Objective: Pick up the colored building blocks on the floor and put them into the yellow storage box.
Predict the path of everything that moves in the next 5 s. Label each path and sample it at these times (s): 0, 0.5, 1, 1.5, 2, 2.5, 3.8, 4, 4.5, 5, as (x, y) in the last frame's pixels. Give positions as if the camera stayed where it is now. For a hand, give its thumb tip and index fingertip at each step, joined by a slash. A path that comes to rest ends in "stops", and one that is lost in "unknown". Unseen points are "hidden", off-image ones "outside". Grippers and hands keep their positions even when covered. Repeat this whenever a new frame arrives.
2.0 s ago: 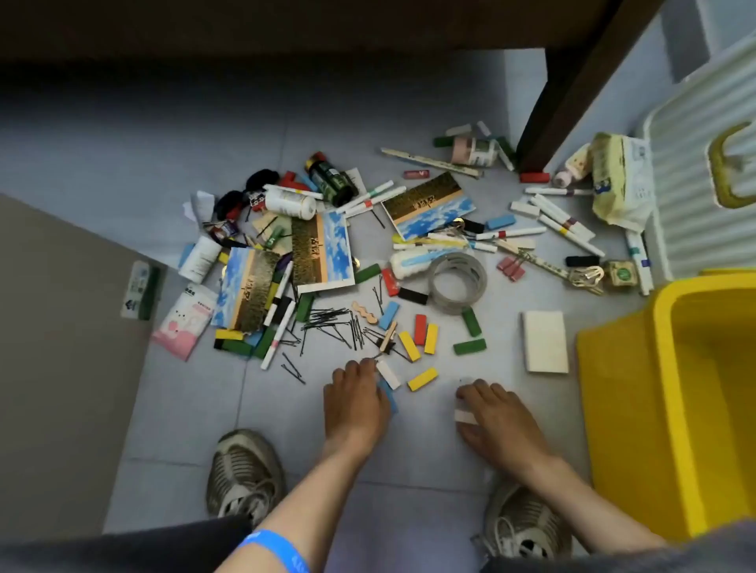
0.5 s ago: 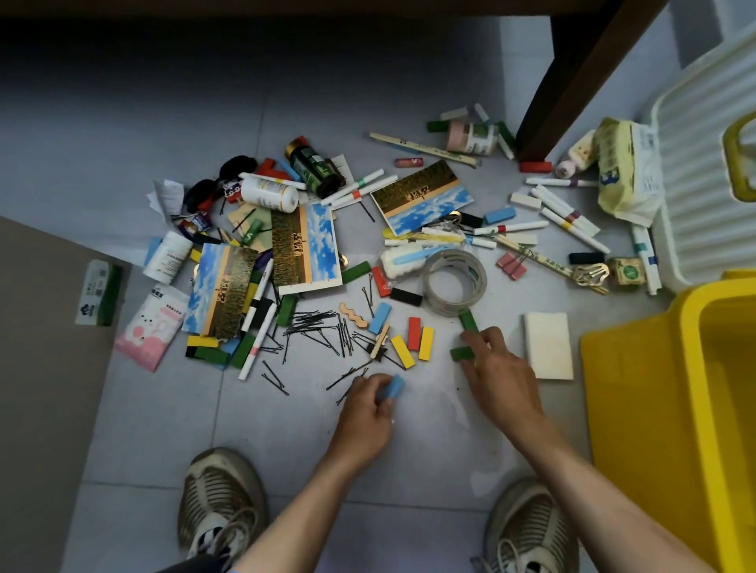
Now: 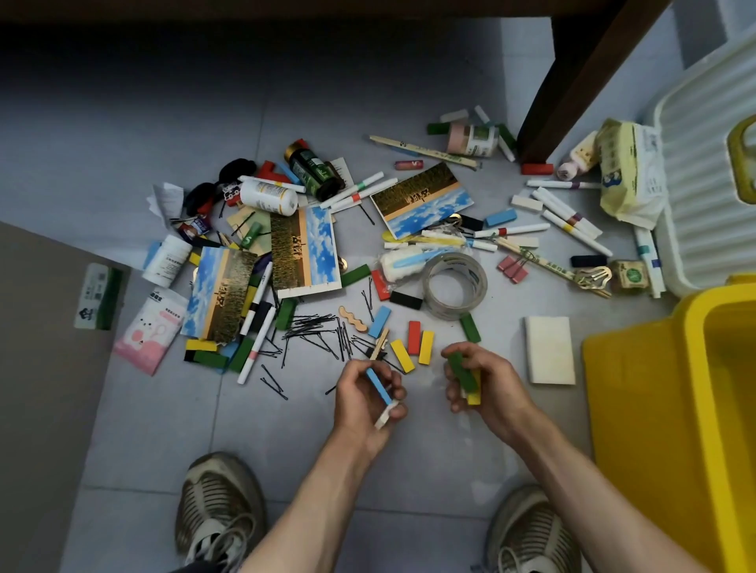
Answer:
white rectangular cube: (549, 350) (549, 350) (549, 350) (549, 350) (549, 350) (549, 350) (549, 350) (549, 350) (549, 350) (537, 328)
green building block: (469, 327) (470, 330) (427, 341) (455, 345) (407, 308) (409, 313) hidden hidden hidden hidden
yellow building block: (426, 347) (426, 347) (437, 346) (447, 345) hidden hidden hidden hidden hidden hidden
red building block: (413, 337) (413, 337) (413, 337) (399, 333) (378, 348) hidden hidden outside hidden hidden
black building block: (405, 300) (405, 300) (405, 300) (405, 300) (395, 299) (400, 310) (616, 388) (657, 403) stops
left hand: (378, 365)/(387, 377) (419, 336)/(392, 330) (398, 351)/(379, 365) (406, 334)/(395, 336) (374, 326)/(367, 334) (382, 313)/(369, 313) outside outside (595, 318)/(583, 281) (536, 298)/(527, 273)
right hand: (459, 365)/(445, 357) (460, 333)/(476, 328) (417, 341)/(437, 339) (446, 353)/(451, 360) (409, 325)/(413, 300) (400, 316)/(410, 320) outside outside (568, 364)/(595, 331) (530, 342)/(570, 318)

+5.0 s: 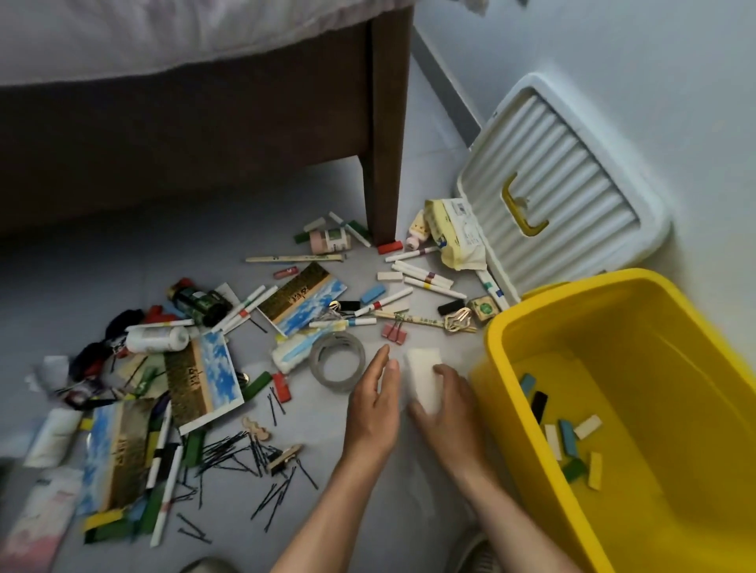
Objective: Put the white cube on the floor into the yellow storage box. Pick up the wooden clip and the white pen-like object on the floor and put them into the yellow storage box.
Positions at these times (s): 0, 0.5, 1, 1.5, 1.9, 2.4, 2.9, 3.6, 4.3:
white rectangular cube: (424, 378) (566, 387) (571, 466) stops
yellow storage box: (626, 431) (626, 431) (664, 441) (706, 491) (653, 456) stops
wrapped wooden chopsticks: (419, 320) (419, 320) (419, 320) (419, 320) (420, 312) (420, 302) (403, 294) (382, 311) (372, 314)
small wooden cube with green label: (483, 308) (483, 308) (483, 308) (483, 308) (471, 305) (454, 301) (437, 297) (392, 310) hidden
gold metal clip: (458, 319) (458, 319) (458, 319) (458, 319) (458, 319) (445, 289) (441, 278) (416, 293) (391, 308)
bunch of white marker pens: (426, 280) (426, 280) (426, 280) (426, 280) (426, 280) (426, 280) (426, 280) (426, 280) (407, 274)
left hand: (392, 360)/(386, 339) (462, 373)/(434, 328) (404, 351)/(388, 314) (438, 356)/(422, 317) (435, 320)/(430, 284) (402, 310)/(412, 301) (415, 273)/(423, 290) (395, 294)/(391, 292) (384, 297)/(379, 288)
right hand: (411, 396)/(438, 362) (545, 433)/(600, 384) (454, 354)/(465, 303) (474, 374)/(497, 341) (453, 311)/(464, 292) (470, 300)/(469, 279) (425, 304)/(433, 293) (442, 287)/(441, 282) (417, 289)/(416, 268)

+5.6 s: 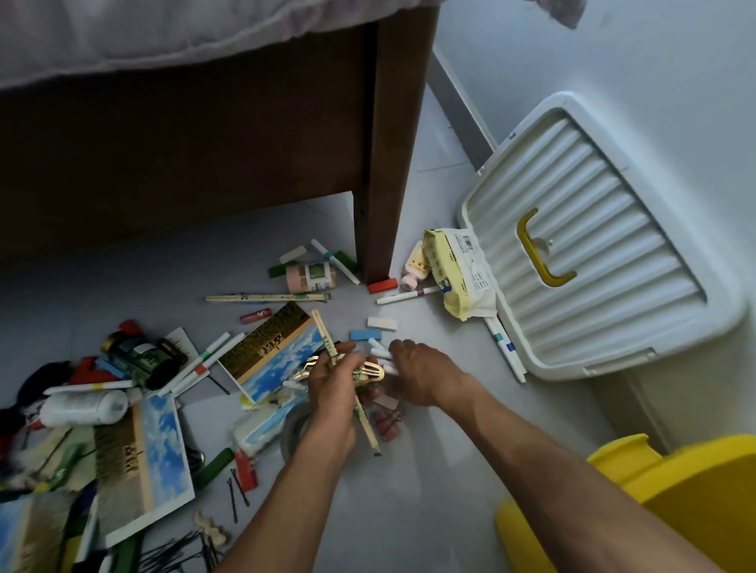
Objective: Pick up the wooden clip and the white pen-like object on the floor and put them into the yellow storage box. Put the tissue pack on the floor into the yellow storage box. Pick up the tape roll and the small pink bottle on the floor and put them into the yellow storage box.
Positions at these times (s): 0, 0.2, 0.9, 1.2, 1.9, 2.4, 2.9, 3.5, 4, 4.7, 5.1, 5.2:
yellow tissue pack: (461, 273) (461, 273) (461, 273) (461, 273) (461, 273) (461, 273) (467, 282) outside outside (619, 572) hidden hidden
small pink bottle: (415, 266) (415, 266) (415, 266) (415, 266) (415, 266) (415, 266) (415, 266) (415, 266) (415, 266) (362, 355) (316, 340) (276, 337)
wrapped wooden chopsticks: (346, 383) (366, 369) (391, 387) (601, 516) hidden hidden hidden hidden hidden hidden hidden hidden
gold metal clip: (369, 371) (389, 362) (412, 383) (640, 510) hidden hidden hidden hidden hidden hidden hidden hidden
bunch of white marker pens: (384, 357) (459, 318) (481, 369) (675, 449) hidden hidden hidden hidden hidden hidden hidden hidden
left hand: (363, 354)/(356, 343) (380, 345)/(376, 335) (412, 366)/(411, 351) (660, 491)/(637, 426) (597, 452)/(593, 423) (374, 287)/(398, 292) (380, 307)/(399, 309) outside (346, 436)/(338, 397) (325, 461)/(327, 458) (318, 347)/(312, 336) (300, 336)/(297, 329)
right hand: (388, 372)/(393, 352) (470, 341)/(475, 324) (466, 357)/(468, 356) (717, 487)/(687, 450) (663, 487)/(625, 463) (467, 297)/(458, 325) (494, 297)/(485, 288) unknown

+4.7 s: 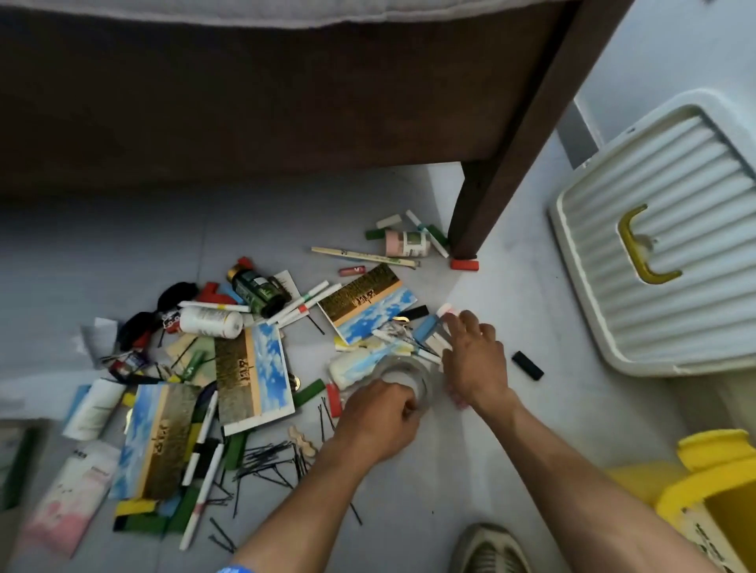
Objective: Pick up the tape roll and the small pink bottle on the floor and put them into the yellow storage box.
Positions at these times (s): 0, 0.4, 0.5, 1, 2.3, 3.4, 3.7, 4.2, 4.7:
small pink bottle: (446, 321) (418, 293) (381, 283) (337, 274) (302, 276) (293, 290) (342, 286) (324, 298) (353, 351)
pink-lidded toothpick jar: (406, 243) (406, 243) (406, 243) (400, 250) (334, 285) (327, 298) (371, 292) (353, 308) (384, 347)
landscape postcard: (367, 304) (367, 304) (367, 304) (367, 304) (367, 304) (346, 347) (345, 343) stops
wrapped wooden chopsticks: (365, 256) (365, 256) (365, 256) (365, 256) (364, 253) (410, 302) (411, 310) (376, 280) (385, 304)
left hand: (416, 401)/(415, 401) (426, 299)/(418, 290) (409, 288)/(406, 283) (367, 286)/(358, 280) (344, 290)/(325, 279) (342, 300)/(322, 290) (380, 299)/(362, 289) (361, 310)/(341, 297) (398, 348)/(375, 337)
right hand: (457, 349)/(451, 314) (409, 322)/(418, 288) (401, 310)/(392, 278) (404, 268)/(414, 246) (346, 253)/(360, 218) (352, 308)/(354, 303) (464, 270)/(480, 257) (397, 299)/(406, 267) (480, 368)/(489, 336)

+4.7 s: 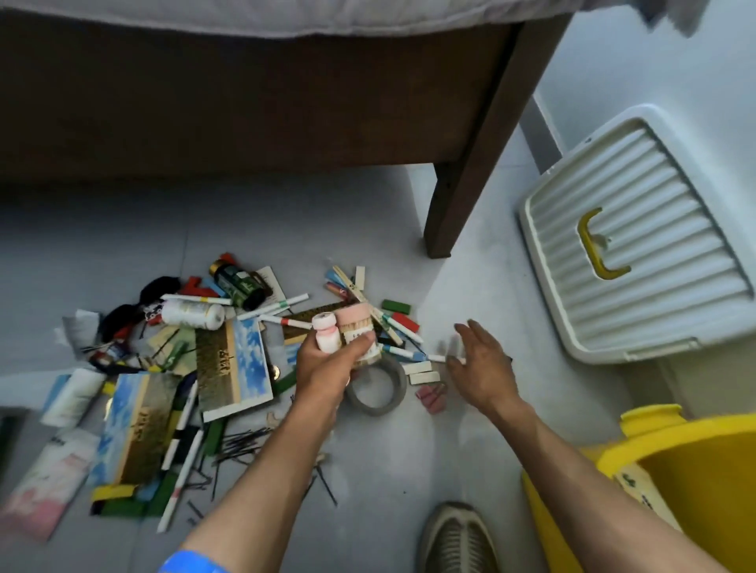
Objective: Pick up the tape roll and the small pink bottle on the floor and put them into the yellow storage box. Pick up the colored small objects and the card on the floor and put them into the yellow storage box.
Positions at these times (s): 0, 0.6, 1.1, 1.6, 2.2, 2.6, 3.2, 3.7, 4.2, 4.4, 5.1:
gray tape roll: (376, 384) (361, 380) (266, 383) (329, 342) hidden hidden hidden hidden hidden hidden hidden
small pink bottle: (327, 334) (264, 391) (197, 402) (227, 369) outside hidden hidden hidden hidden hidden hidden
pink-lidded toothpick jar: (358, 333) (294, 370) (225, 374) (249, 337) outside outside hidden hidden hidden hidden hidden
white and blue plastic packet: (328, 401) (328, 401) (325, 402) (411, 369) outside hidden hidden hidden hidden hidden hidden
red building block: (307, 392) (307, 392) (307, 392) (307, 392) (307, 392) (307, 392) (307, 392) (314, 387) (303, 380) (299, 377) (301, 372)
white building blocks: (421, 372) (421, 372) (421, 372) (421, 372) (421, 372) (417, 373) (411, 373) (403, 388) (337, 389) (324, 398) (340, 399)
blue building block: (407, 344) (407, 344) (407, 344) (407, 344) (407, 344) (407, 344) (407, 344) (407, 344) (407, 344) (409, 355) (384, 375)
green building block: (288, 380) (288, 380) (288, 380) (288, 380) (288, 380) (288, 380) (288, 380) (288, 380) (288, 380) (288, 380) (319, 395)
left hand: (371, 334)/(351, 324) (301, 375)/(299, 360) (224, 390)/(245, 358) (246, 361)/(284, 301) outside (536, 420)/(510, 369) (356, 390)/(360, 378) (317, 390)/(310, 381) (335, 359)/(350, 366) (321, 364)/(320, 369) (326, 371)/(324, 377)
right hand: (450, 356)/(459, 327) (366, 395)/(372, 390) (334, 405)/(309, 374) (395, 401)/(414, 360) outside (588, 477)/(590, 427) (417, 387)/(416, 365) (392, 391)/(399, 379) (341, 386)/(329, 385) (401, 361)/(399, 343) (371, 381)/(370, 369)

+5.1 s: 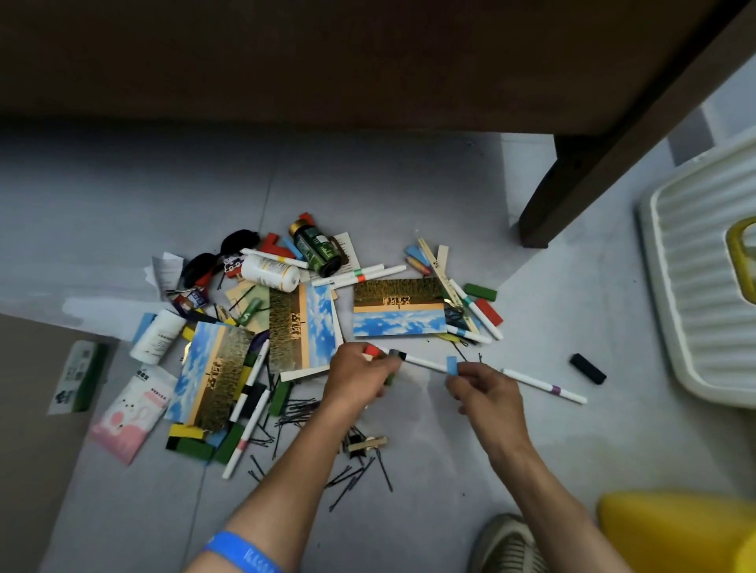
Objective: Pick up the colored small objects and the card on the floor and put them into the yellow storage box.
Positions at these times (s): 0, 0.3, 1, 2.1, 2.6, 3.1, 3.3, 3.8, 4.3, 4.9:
landscape postcard: (399, 307) (399, 307) (401, 300) (422, 311) (410, 461) stops
wrapped wooden chopsticks: (442, 276) (442, 276) (442, 276) (442, 276) (442, 276) (442, 276) (442, 276) (455, 293) (467, 320) hidden
red building block: (372, 351) (429, 362) hidden hidden hidden hidden hidden hidden hidden hidden
red building block: (488, 312) (488, 312) (488, 312) (488, 312) (497, 308) (495, 315) (438, 354) (408, 344) (391, 340) (392, 316)
white building blocks: (409, 386) (418, 389) (385, 398) (363, 367) (391, 363) (417, 359) (412, 360) (399, 360) (397, 367) hidden
blue building block: (452, 366) (442, 354) (392, 384) (368, 350) (386, 354) hidden hidden hidden hidden hidden
green building block: (389, 378) hidden hidden (360, 353) (379, 363) (413, 368) (427, 359) (392, 363) (390, 370) hidden
green building block: (480, 292) (480, 292) (480, 292) (480, 292) (480, 292) (480, 292) (480, 292) (480, 292) (485, 291) (448, 296)
left hand: (400, 356)/(396, 361) (436, 342)/(459, 352) (409, 360)/(408, 360) (384, 319)/(378, 307) (407, 332)/(402, 321) (439, 332)/(430, 327) (451, 312)/(451, 317) (417, 328)/(415, 312) (418, 337)/(415, 315) (412, 310)/(401, 302)
right hand: (448, 376)/(448, 362) (441, 363)/(442, 345) (462, 345)/(452, 316) (462, 323)/(451, 312) (488, 310)/(493, 301) (497, 315)/(489, 317) (440, 337)/(433, 326) (468, 333)/(470, 326) (480, 291)/(488, 275) (448, 290)/(460, 288)

